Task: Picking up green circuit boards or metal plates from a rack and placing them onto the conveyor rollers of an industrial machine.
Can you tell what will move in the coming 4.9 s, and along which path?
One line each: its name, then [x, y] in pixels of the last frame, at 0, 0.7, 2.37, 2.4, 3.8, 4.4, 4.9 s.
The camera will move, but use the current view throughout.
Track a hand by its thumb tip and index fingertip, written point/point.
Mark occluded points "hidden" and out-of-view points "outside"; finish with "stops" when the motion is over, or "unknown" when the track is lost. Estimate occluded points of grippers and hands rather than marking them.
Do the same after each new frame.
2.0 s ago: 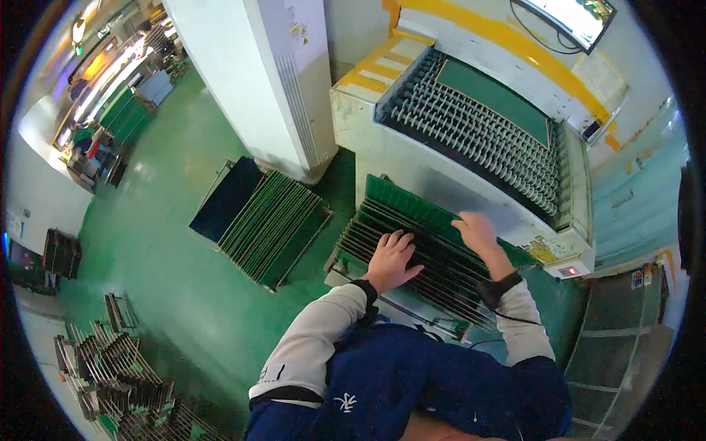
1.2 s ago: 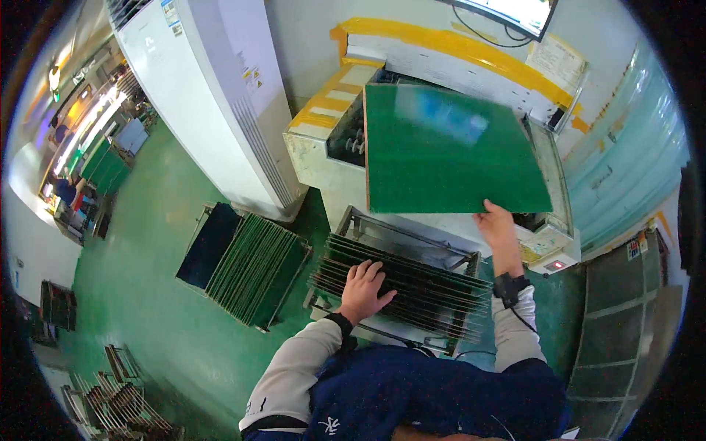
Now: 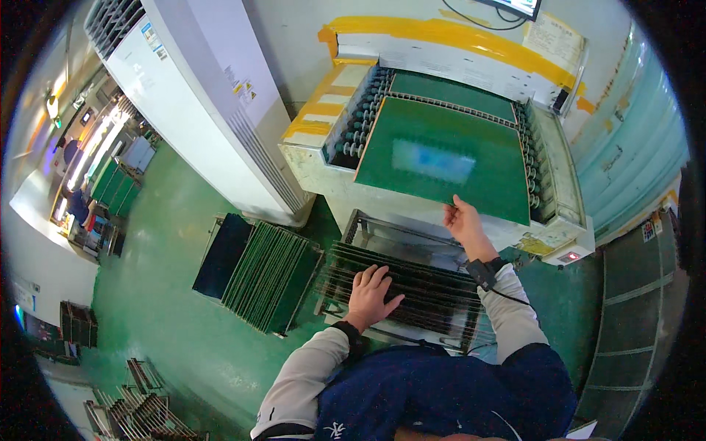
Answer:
right hand: [456, 194]/[450, 202] [417, 262]/[428, 263] [427, 237]/[446, 238] [428, 236]/[447, 237] [427, 243]/[447, 244] [414, 243]/[435, 245] [417, 239]/[435, 240]

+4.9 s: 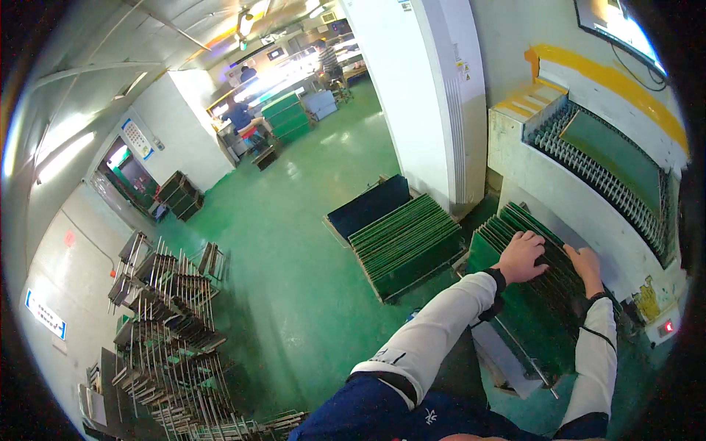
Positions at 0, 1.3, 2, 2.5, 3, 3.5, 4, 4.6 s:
green circuit board: [560, 247] [560, 247] [560, 247] [560, 247] [558, 244] [564, 232] [630, 123] [609, 186]
right hand: [566, 246]/[577, 260] [571, 248]/[581, 262] [569, 247]/[580, 263] [568, 248]/[579, 262] [565, 251]/[576, 262] [579, 241]/[588, 239] unknown

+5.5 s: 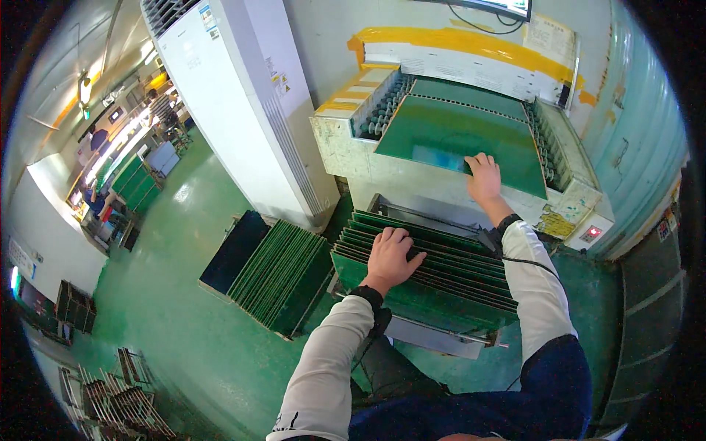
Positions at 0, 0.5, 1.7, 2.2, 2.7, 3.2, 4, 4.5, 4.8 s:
green circuit board: [463, 138] [464, 135] [434, 157] stops
right hand: [473, 175]/[467, 159] [473, 172]/[467, 156] [440, 226]/[451, 231] [437, 227]/[451, 231] [439, 231]/[450, 230] stops

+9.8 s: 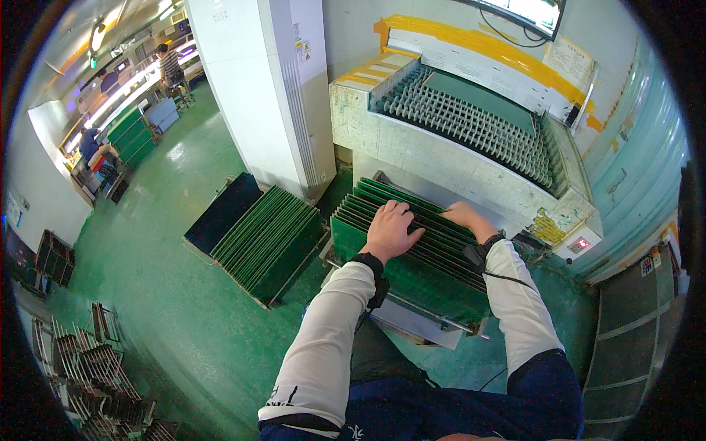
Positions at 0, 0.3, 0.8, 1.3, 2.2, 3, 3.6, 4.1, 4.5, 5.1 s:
green circuit board: [430, 209] [430, 209] [430, 209] [430, 209] [430, 209] [456, 173] [507, 91] [491, 123] [493, 116] [486, 108]
right hand: [436, 216]/[444, 216] [436, 216]/[444, 217] [437, 217]/[444, 218] [437, 216]/[444, 217] [437, 217]/[444, 217] [488, 164]/[498, 158] [518, 131]/[515, 129] [486, 142]/[479, 143] [485, 138]/[487, 139] [477, 152]/[484, 145]

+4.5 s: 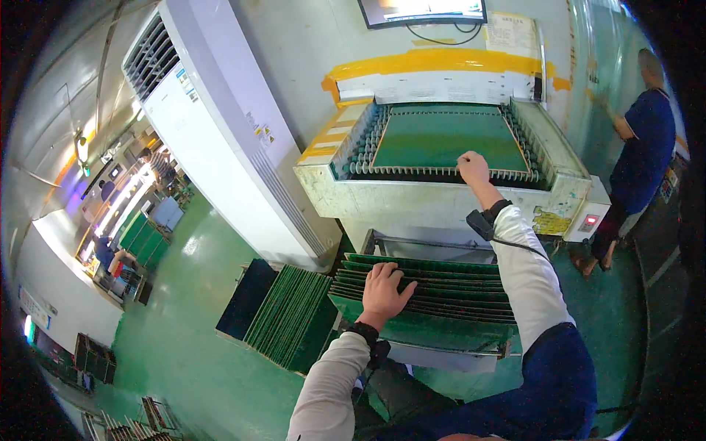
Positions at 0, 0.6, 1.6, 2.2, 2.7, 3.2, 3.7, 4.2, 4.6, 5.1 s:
green circuit board: [425, 261] [425, 261] [411, 265] [422, 264] stops
right hand: [455, 160]/[459, 159] [452, 177]/[457, 166] [415, 264]/[432, 263] [420, 266]/[434, 256] stops

